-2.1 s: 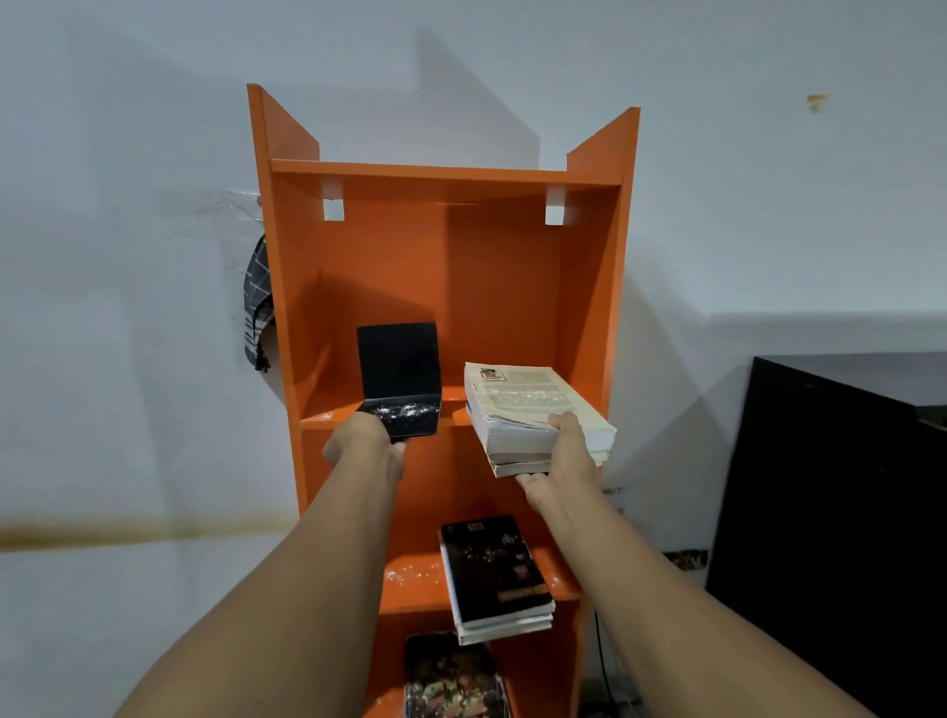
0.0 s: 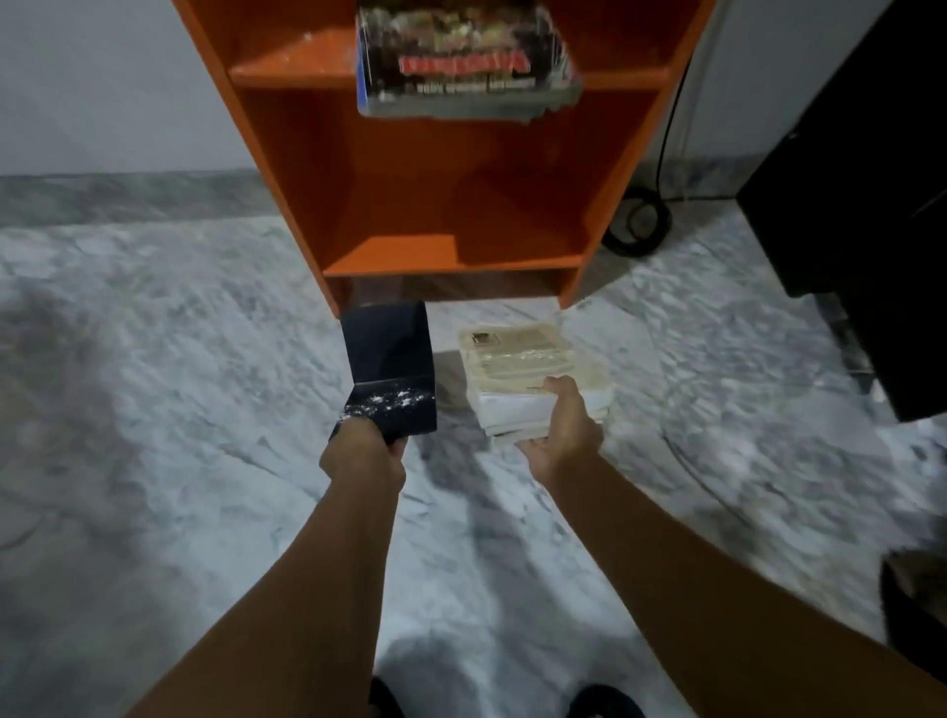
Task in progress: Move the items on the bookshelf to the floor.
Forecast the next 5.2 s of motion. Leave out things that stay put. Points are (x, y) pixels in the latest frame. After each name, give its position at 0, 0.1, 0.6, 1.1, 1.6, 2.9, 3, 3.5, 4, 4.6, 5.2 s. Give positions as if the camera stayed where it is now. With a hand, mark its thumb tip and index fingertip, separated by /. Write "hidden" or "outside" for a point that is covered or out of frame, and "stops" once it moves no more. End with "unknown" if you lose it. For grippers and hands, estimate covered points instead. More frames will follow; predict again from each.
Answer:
black L-shaped metal bookend: (391, 375) (397, 383) (408, 400) (408, 426) (410, 431) hidden hidden hidden hidden (419, 445) (419, 445)
stack of cream-covered books: (530, 376) (521, 376) (510, 391) (510, 400) (511, 405) hidden hidden hidden hidden (599, 626) (599, 626)
stack of dark-covered books: outside outside outside outside outside outside outside outside outside (414, 142) (510, 409)
stack of worn colorful magazines: (462, 56) (462, 56) hidden hidden hidden outside outside outside outside (773, 85) (611, 296)
left hand: (371, 429)/(370, 423) (386, 415)/(377, 411) (403, 435)/(394, 434) (402, 459)/(398, 477) (395, 461)/(407, 490) unknown
right hand: (533, 382)/(552, 382) (523, 384)/(540, 386) (509, 421)/(516, 416) (502, 445)/(515, 456) (528, 449)/(550, 478) outside outside outside outside (806, 248)/(824, 219) (615, 396)/(622, 381)

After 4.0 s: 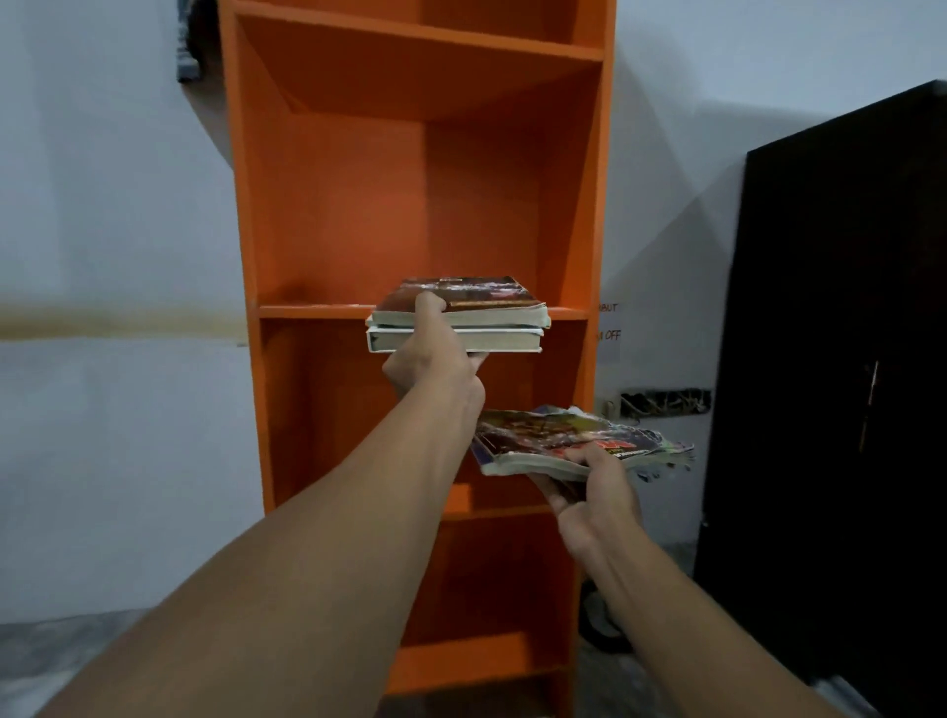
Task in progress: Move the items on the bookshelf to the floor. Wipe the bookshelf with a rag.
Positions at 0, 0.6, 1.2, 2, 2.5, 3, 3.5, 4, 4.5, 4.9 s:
stack of dark-covered books: (460, 312) (423, 595) outside outside outside hidden hidden hidden hidden hidden
stack of worn colorful magazines: (570, 441) (640, 513) (602, 706) outside outside outside hidden hidden hidden hidden
left hand: (454, 303)/(443, 332) (420, 600)/(399, 628) outside outside outside outside (291, 613)/(307, 605) outside outside outside
right hand: (556, 456)/(564, 445) (668, 612)/(669, 591) outside outside outside outside (482, 595)/(492, 612) outside outside outside

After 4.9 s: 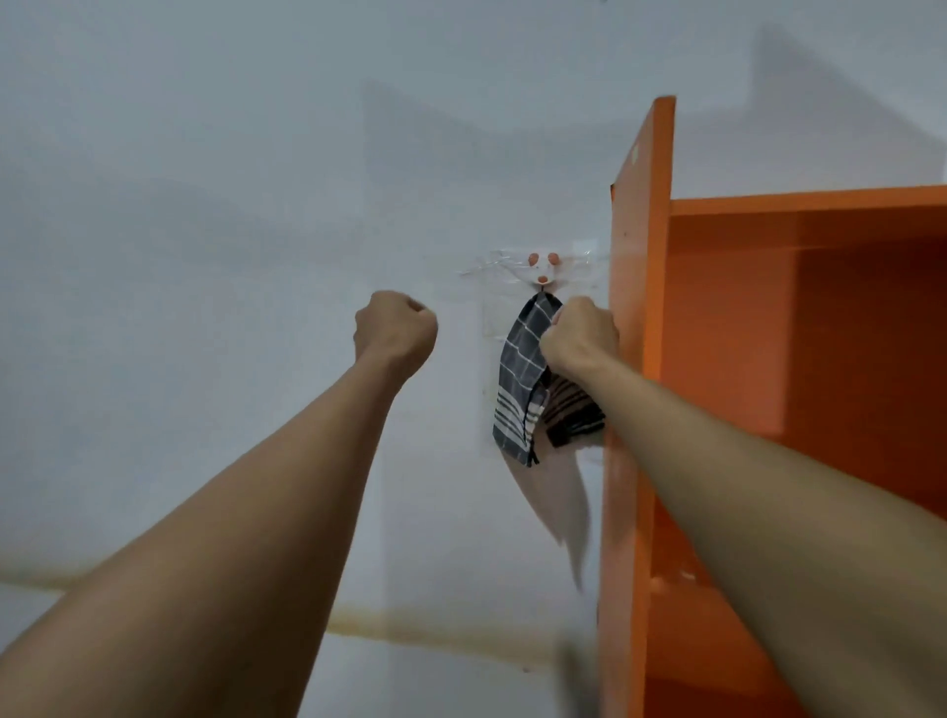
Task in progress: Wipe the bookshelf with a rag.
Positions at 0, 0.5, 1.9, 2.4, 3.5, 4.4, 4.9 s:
dark plaid rag: (533, 378) (533, 378) (464, 388) (500, 460) outside outside outside
left hand: (419, 324)/(435, 331) (489, 317)/(495, 315) (455, 339)/(449, 346) (493, 308)/(508, 339) outside outside/(934, 342) outside
right hand: (567, 341)/(553, 345) (577, 315)/(564, 311) (484, 334)/(498, 340) (535, 401)/(531, 397) outside outside outside

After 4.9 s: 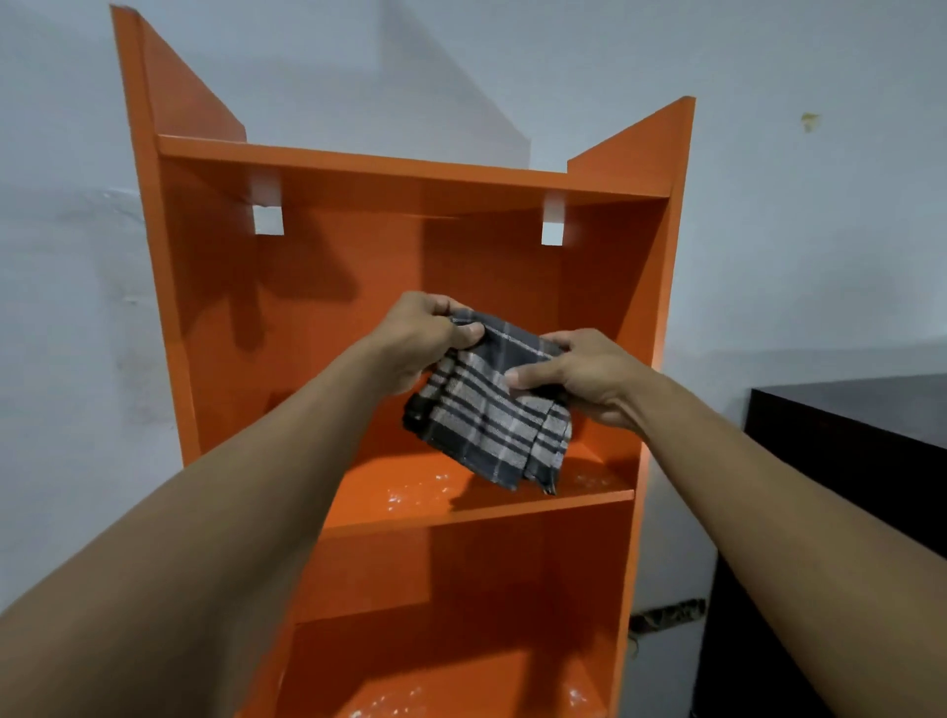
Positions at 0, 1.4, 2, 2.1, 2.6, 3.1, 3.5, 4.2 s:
dark plaid rag: (491, 400) (539, 431) (588, 478) (606, 478) (549, 467) (533, 447) (548, 521) (430, 500)
left hand: (481, 335)/(479, 335) (505, 444)/(495, 446) (497, 457)/(490, 451) (498, 458)/(490, 457) (499, 459)/(490, 466) (487, 458)/(482, 460) (484, 454)/(468, 468) (351, 470)/(345, 477)
right hand: (506, 386)/(515, 363) (555, 420)/(543, 418) (616, 467)/(610, 468) (630, 453)/(626, 449) (576, 469)/(542, 455) (550, 454)/(528, 431) (578, 515)/(530, 510) (458, 500)/(423, 486)

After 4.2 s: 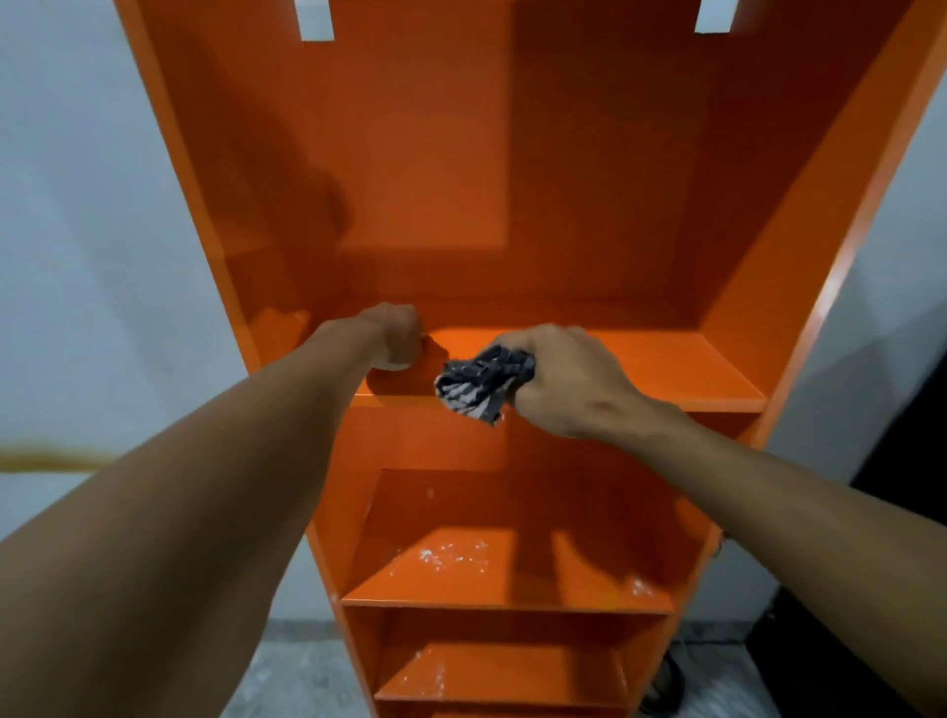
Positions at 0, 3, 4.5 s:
dark plaid rag: (482, 382) (330, 351) (527, 423)
left hand: (409, 339)/(406, 346) (240, 348)/(249, 304) (411, 390)/(431, 366)
right hand: (515, 387)/(476, 366) (359, 358)/(321, 340) (593, 472)/(518, 411)

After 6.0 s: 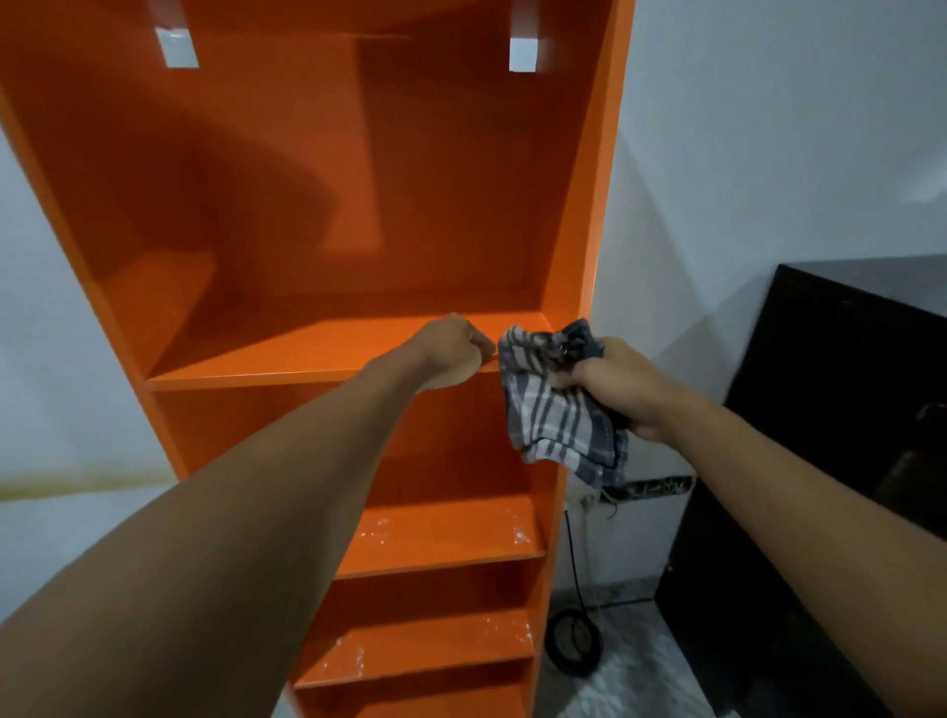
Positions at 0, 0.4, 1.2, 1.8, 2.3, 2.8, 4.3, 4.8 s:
dark plaid rag: (555, 403) (518, 393) (433, 548) (469, 493) (492, 588) (462, 549) hidden hidden
left hand: (479, 351)/(490, 368) (497, 348)/(493, 359) (400, 563)/(389, 543) (445, 524)/(438, 495) (449, 546)/(440, 504) (447, 543)/(443, 516) unknown
right hand: (552, 385)/(545, 375) (520, 369)/(525, 359) (416, 577)/(439, 561) (488, 492)/(488, 490) (511, 582)/(500, 575) (478, 560)/(466, 535) unknown

